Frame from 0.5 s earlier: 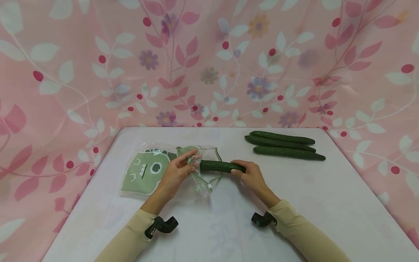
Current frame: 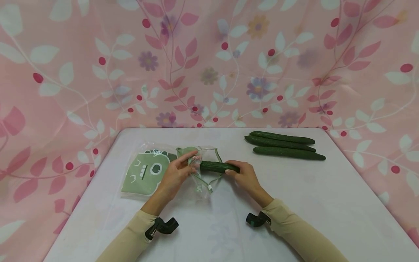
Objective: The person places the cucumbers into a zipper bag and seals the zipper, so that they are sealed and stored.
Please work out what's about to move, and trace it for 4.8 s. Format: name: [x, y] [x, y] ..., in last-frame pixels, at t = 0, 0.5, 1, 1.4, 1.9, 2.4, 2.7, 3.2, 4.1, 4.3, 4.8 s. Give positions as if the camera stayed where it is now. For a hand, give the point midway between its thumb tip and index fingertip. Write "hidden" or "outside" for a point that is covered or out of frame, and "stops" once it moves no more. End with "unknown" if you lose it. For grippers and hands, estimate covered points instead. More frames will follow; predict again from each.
right hand: [224, 168] [219, 168] [216, 166] [215, 165] [210, 167] [219, 171] [225, 173] [222, 170] [216, 167] [214, 167] [209, 166]

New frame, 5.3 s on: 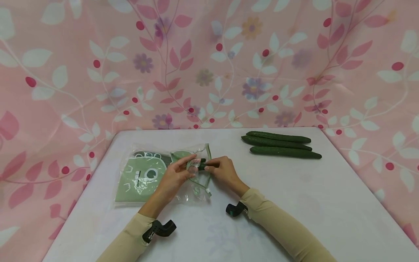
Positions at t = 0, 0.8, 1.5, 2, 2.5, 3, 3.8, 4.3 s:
right hand: [203, 167] [221, 162] [274, 149] [295, 146] [307, 149] [307, 155] [306, 158] [304, 156]

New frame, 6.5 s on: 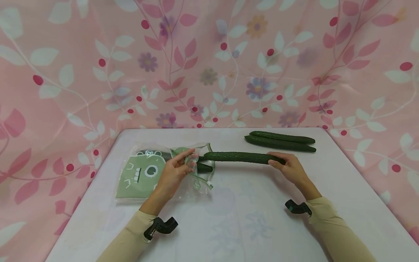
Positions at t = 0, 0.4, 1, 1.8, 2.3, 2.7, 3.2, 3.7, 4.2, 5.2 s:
dark green cucumber: [244, 156] [233, 160] [229, 162] [215, 167] [208, 167] stops
right hand: [267, 159] [255, 160] [251, 162] [229, 166] [218, 167] [211, 168] [206, 167] [202, 166] [203, 169] [215, 173]

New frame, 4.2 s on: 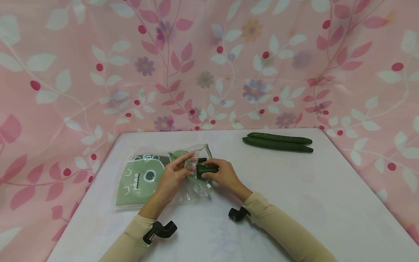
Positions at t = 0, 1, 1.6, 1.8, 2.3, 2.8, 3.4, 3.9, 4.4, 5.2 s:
right hand: [201, 171] [213, 175] [205, 172] [202, 173] [206, 171] [222, 166] [259, 151] [287, 143] [304, 148] [295, 153]

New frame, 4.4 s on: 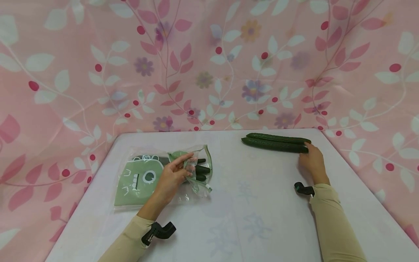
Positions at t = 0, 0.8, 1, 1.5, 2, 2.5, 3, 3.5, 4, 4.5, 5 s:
dark green cucumber: [276, 146] [273, 152] [271, 153] [263, 161] [253, 169] [250, 168] [249, 169] [243, 170] [236, 164] [223, 169] [210, 172]
right hand: [303, 148] [294, 154] [292, 154] [286, 160] [275, 164] [271, 164] [270, 165] [264, 165] [259, 162] [245, 165] [229, 168]

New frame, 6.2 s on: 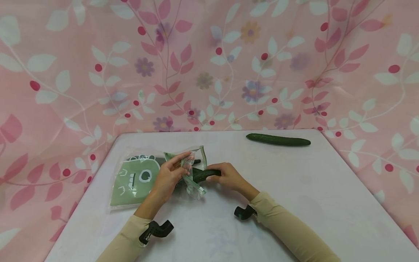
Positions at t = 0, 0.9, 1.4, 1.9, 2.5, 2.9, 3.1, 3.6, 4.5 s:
clear zipper bag with green monster print: [151, 178] [152, 177] [152, 176] [148, 177] [156, 177] [165, 179] [165, 177] stops
dark green cucumber: [199, 175] [200, 181] [199, 181] [198, 181] [207, 179] [215, 179] [214, 180] [209, 183] [207, 185]
left hand: [187, 161] [187, 162] [188, 163] [182, 161] [191, 161] [200, 162] [201, 164] [202, 165] [194, 167]
right hand: [203, 176] [220, 177] [214, 177] [213, 177] [223, 175] [231, 175] [229, 176] [211, 183] [214, 187]

